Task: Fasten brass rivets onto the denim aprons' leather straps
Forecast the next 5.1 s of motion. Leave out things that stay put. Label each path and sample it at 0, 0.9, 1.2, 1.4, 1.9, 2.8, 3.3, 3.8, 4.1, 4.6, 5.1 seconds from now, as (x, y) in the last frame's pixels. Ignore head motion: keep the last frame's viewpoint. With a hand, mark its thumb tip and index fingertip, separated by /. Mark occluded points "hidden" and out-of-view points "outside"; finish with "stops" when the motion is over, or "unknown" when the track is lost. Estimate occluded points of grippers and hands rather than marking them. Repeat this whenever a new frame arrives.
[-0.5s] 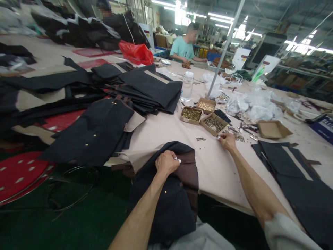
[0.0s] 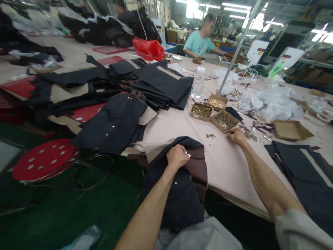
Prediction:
dark denim apron with brown leather trim: (176, 182) (176, 188) stops
small brass rivet: (227, 135) (217, 144) (192, 160) (193, 159) (189, 153) hidden hidden hidden hidden hidden hidden
left hand: (185, 156)/(185, 154) (186, 162)/(186, 157) (186, 162)/(186, 158) (186, 162)/(186, 158) (184, 163)/(185, 155) (179, 163)/(182, 158) (178, 167)/(181, 165) (181, 168)/(182, 166) (181, 168)/(183, 166) (181, 165)/(183, 163) (183, 160)/(183, 161)
right hand: (229, 135)/(228, 136) (217, 146)/(218, 147) (194, 162)/(194, 161) (195, 159)/(194, 159) (193, 153)/(188, 148) (191, 157)/(188, 156) (189, 158)/(187, 158) (188, 158)/(187, 159) (188, 159)/(186, 160) (190, 157)/(189, 158) (194, 162)/(193, 161)

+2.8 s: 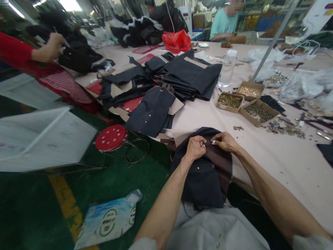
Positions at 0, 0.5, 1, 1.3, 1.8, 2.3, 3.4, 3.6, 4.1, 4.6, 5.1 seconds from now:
dark denim apron with brown leather trim: (202, 169) (202, 169) (202, 169) (202, 169) (200, 169) (201, 168) (200, 167) (200, 167) (197, 160) stops
left hand: (203, 147)/(206, 143) (202, 150)/(205, 149) (205, 152)/(206, 150) (205, 152)/(206, 150) (205, 149)/(206, 148) (206, 145)/(206, 146) (206, 145)/(206, 145) (205, 144)/(206, 145) (204, 139)/(205, 138) stops
right hand: (215, 143)/(212, 142) (213, 144)/(210, 144) (212, 144)/(211, 144) (212, 145)/(210, 145) (214, 143)/(213, 144) (218, 148)/(216, 148) (217, 146)/(217, 143) (216, 145)/(216, 142) (271, 130)/(270, 130) (276, 129)/(274, 126) (277, 132)/(275, 130)

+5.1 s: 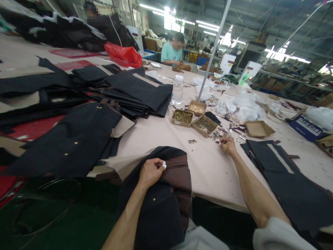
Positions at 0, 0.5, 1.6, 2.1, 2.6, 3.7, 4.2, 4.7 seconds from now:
dark denim apron with brown leather trim: (157, 197) (157, 197) (160, 209) (160, 209) (161, 211) stops
small brass buckle: (220, 143) (219, 143) (177, 169) (173, 171) (175, 170) (174, 167) (166, 172) (166, 171)
left hand: (164, 166)/(165, 165) (163, 166)/(165, 164) (172, 172)/(174, 172) (171, 172)/(172, 172) (170, 171)/(171, 172) (173, 173)/(173, 166) (164, 173)/(165, 167) (163, 173)/(164, 167)
right hand: (222, 144)/(220, 143) (221, 144)/(221, 144) (178, 172)/(179, 171) (176, 173)/(174, 171) (179, 173)/(181, 171) (176, 164)/(175, 163) (171, 175)/(166, 172) (172, 175)/(168, 173)

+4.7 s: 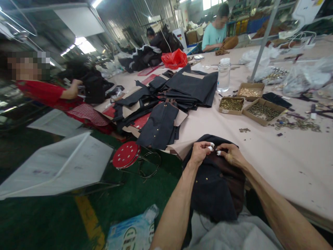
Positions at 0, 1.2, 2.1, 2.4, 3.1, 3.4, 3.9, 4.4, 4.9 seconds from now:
small brass buckle: (215, 149) (216, 150) (225, 152) (225, 153) (224, 152) (224, 152) (222, 153) (221, 152) (218, 151)
left hand: (212, 150)/(213, 145) (214, 150)/(213, 149) (220, 153)/(221, 152) (221, 155)/(222, 153) (220, 153)/(219, 152) stops
right hand: (221, 153)/(217, 151) (221, 152)/(218, 152) (230, 154)/(230, 156) (230, 156)/(229, 156) (230, 155)/(226, 154) (229, 155)/(226, 155) (226, 155)/(223, 155) (224, 154)/(224, 154) (222, 152)/(221, 151)

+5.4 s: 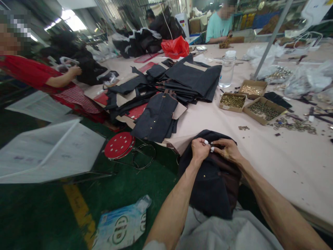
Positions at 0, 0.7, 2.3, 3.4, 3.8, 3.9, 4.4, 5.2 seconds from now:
dark denim apron with brown leather trim: (210, 175) (210, 173) (204, 166) (205, 164) (205, 166) (205, 166) (208, 170) (207, 171)
small brass rivet: hidden hidden hidden hidden hidden (269, 123) (244, 134) (211, 147)
right hand: (213, 148)/(212, 145) (217, 151)/(214, 148) (293, 134)/(291, 134) (273, 122)/(273, 123) (274, 122)/(274, 124) (274, 123)/(274, 125) (247, 136)/(246, 135) (216, 147)/(213, 148)

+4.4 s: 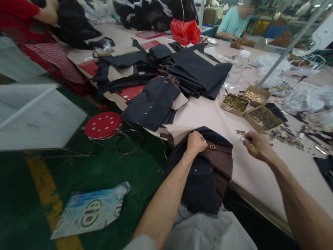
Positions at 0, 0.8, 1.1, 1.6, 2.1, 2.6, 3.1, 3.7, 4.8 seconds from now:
dark denim apron with brown leather trim: (200, 169) (199, 170) (199, 170) (199, 170) (199, 170) (200, 169) (199, 172) (206, 181) (208, 179)
small brass rivet: (241, 139) (207, 146) hidden hidden hidden hidden hidden hidden hidden
left hand: (203, 145)/(204, 142) (202, 145)/(205, 144) (203, 145)/(205, 144) (201, 145)/(204, 143) (203, 144)/(205, 143) (201, 143)/(204, 142) (204, 167)/(202, 149) (188, 173)/(181, 163) (175, 174)/(166, 161)
right hand: (244, 142)/(243, 141) (212, 148)/(209, 148) (212, 146)/(209, 146) (212, 148)/(209, 148) (211, 146)/(209, 146) (210, 144)/(209, 144) (210, 147)/(210, 144) (227, 145)/(224, 142) (231, 139)/(229, 136)

